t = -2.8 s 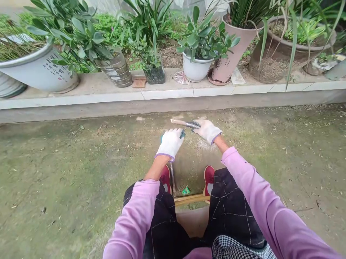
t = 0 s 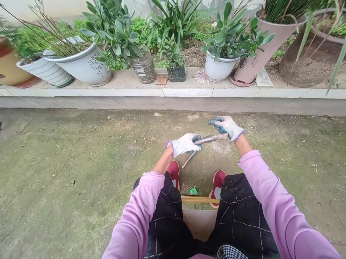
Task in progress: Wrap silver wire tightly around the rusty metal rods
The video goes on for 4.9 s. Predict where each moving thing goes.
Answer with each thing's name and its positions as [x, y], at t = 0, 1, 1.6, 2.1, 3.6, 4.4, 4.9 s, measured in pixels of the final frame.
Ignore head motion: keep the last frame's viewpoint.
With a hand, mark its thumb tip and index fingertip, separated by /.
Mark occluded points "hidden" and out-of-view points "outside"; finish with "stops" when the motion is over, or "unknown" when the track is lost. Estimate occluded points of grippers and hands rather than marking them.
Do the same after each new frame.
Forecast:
thick rusty rod wrapped in silver wire: [209, 139] [189, 124] [182, 121] [177, 118] [160, 122] [195, 151] [188, 157]
thin rusty rod with silver wire: [190, 158] [188, 159] [188, 156] [188, 154] [196, 145] hidden hidden
left hand: [201, 150]/[198, 145] [198, 129]/[194, 130] unknown
right hand: [206, 123]/[211, 124] [202, 130]/[202, 132] [210, 129]/[209, 130] [194, 140]/[194, 141] [205, 140]/[203, 141] [201, 159]/[194, 152] [194, 174]/[189, 160]

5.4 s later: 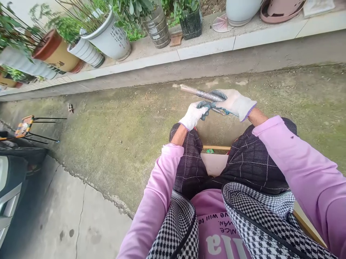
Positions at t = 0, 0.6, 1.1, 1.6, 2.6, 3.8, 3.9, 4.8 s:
thick rusty rod wrapped in silver wire: [204, 95] [212, 122] [211, 106] [211, 106] [211, 96] [210, 99] [208, 101] [212, 95]
thin rusty rod with silver wire: [218, 111] [212, 107] hidden hidden [210, 110] [208, 115] [207, 115] hidden
left hand: [209, 108]/[210, 109] [196, 108]/[198, 108] [206, 117]/[206, 119] [201, 114]/[201, 115] [204, 121]/[210, 121] [210, 115]/[210, 117] stops
right hand: [210, 107]/[206, 99] [223, 124]/[215, 122] [218, 110]/[215, 108] [219, 109]/[217, 108] [212, 106]/[211, 101] [213, 110]/[212, 105] [211, 111]/[211, 108] [217, 107]/[215, 101]

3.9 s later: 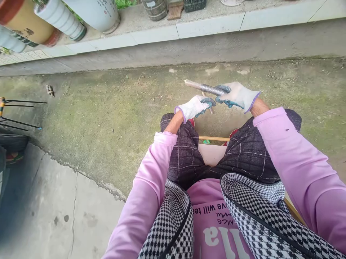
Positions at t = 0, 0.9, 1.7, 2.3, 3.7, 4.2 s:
thick rusty rod wrapped in silver wire: [209, 89] [215, 82] [214, 103] [217, 96] [214, 112] [215, 105]
thin rusty rod with silver wire: [208, 104] hidden [204, 110] [206, 108] [210, 103] [212, 109]
left hand: [211, 107]/[213, 109] [211, 105]/[212, 107] [202, 102]/[205, 103] [206, 106]/[207, 107] [205, 104]/[207, 107] [210, 105]/[210, 106]
right hand: [212, 101]/[212, 98] [219, 97]/[217, 89] [218, 114]/[215, 107] [219, 106]/[221, 102] [221, 119]/[217, 113] [219, 113]/[219, 108]

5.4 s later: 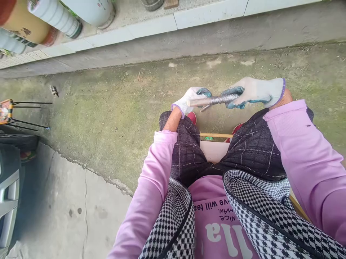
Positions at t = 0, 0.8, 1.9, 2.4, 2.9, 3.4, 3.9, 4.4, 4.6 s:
thick rusty rod wrapped in silver wire: [217, 100] [220, 111] hidden [217, 104] [211, 106] [215, 100] [204, 84] [206, 103] [203, 88]
thin rusty rod with silver wire: [208, 106] [210, 103] [206, 104] [209, 110] [216, 113] [223, 116] [230, 116] [236, 116] [237, 113]
left hand: [210, 98]/[208, 99] [206, 101]/[206, 100] [206, 99]/[206, 99] [206, 98]/[209, 92] [205, 102]/[205, 104] [205, 111]/[207, 109] [202, 101]/[204, 97] [196, 111]/[199, 109] [200, 105]/[200, 101]
right hand: [224, 110]/[223, 104] [225, 115]/[226, 112] unknown

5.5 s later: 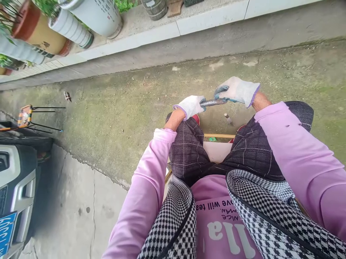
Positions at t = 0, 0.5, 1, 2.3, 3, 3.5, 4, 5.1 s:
thick rusty rod wrapped in silver wire: [208, 103] [203, 94] [201, 89] [212, 94] [206, 104] [184, 71] [199, 103] [196, 76]
thin rusty rod with silver wire: [228, 119] [222, 122] [230, 118] [232, 116] [224, 123] [220, 125] stops
left hand: [199, 111]/[202, 108] [202, 108]/[205, 101] [197, 101]/[199, 93] [200, 101]/[209, 89] [200, 103]/[207, 103] [188, 82]/[189, 72] [195, 103]/[200, 102] [206, 90]/[207, 82]
right hand: [215, 98]/[214, 100] [203, 97]/[207, 97] [210, 101]/[208, 102] [213, 90]/[215, 88] [218, 93]/[218, 93] [200, 103]/[203, 102] [215, 99]/[214, 102] [207, 85]/[211, 84]

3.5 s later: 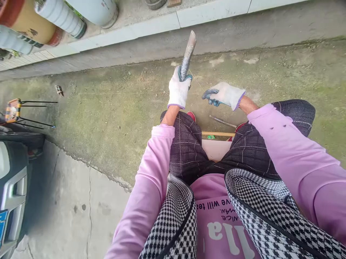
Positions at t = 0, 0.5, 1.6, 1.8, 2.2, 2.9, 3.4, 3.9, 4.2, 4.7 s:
thick rusty rod wrapped in silver wire: [185, 66] [199, 100] [197, 72] [205, 73] [198, 69] [178, 68] [180, 68] [184, 74] [199, 100] [200, 103]
left hand: [188, 77]/[189, 67] [196, 100]/[200, 99] [207, 87]/[209, 79] [214, 90]/[210, 86] [206, 83]/[204, 80] [198, 81]/[195, 70] [195, 72]/[192, 71] [188, 87]/[188, 78] [195, 101]/[200, 99] [197, 105]/[204, 103]
right hand: [201, 100]/[204, 99] [217, 96]/[215, 99] [209, 81]/[213, 80] [218, 65]/[223, 63] [215, 66]/[220, 62] [206, 85]/[212, 89] [207, 96]/[211, 96] [211, 97]/[214, 99] [218, 90]/[223, 92] [222, 89]/[226, 89]

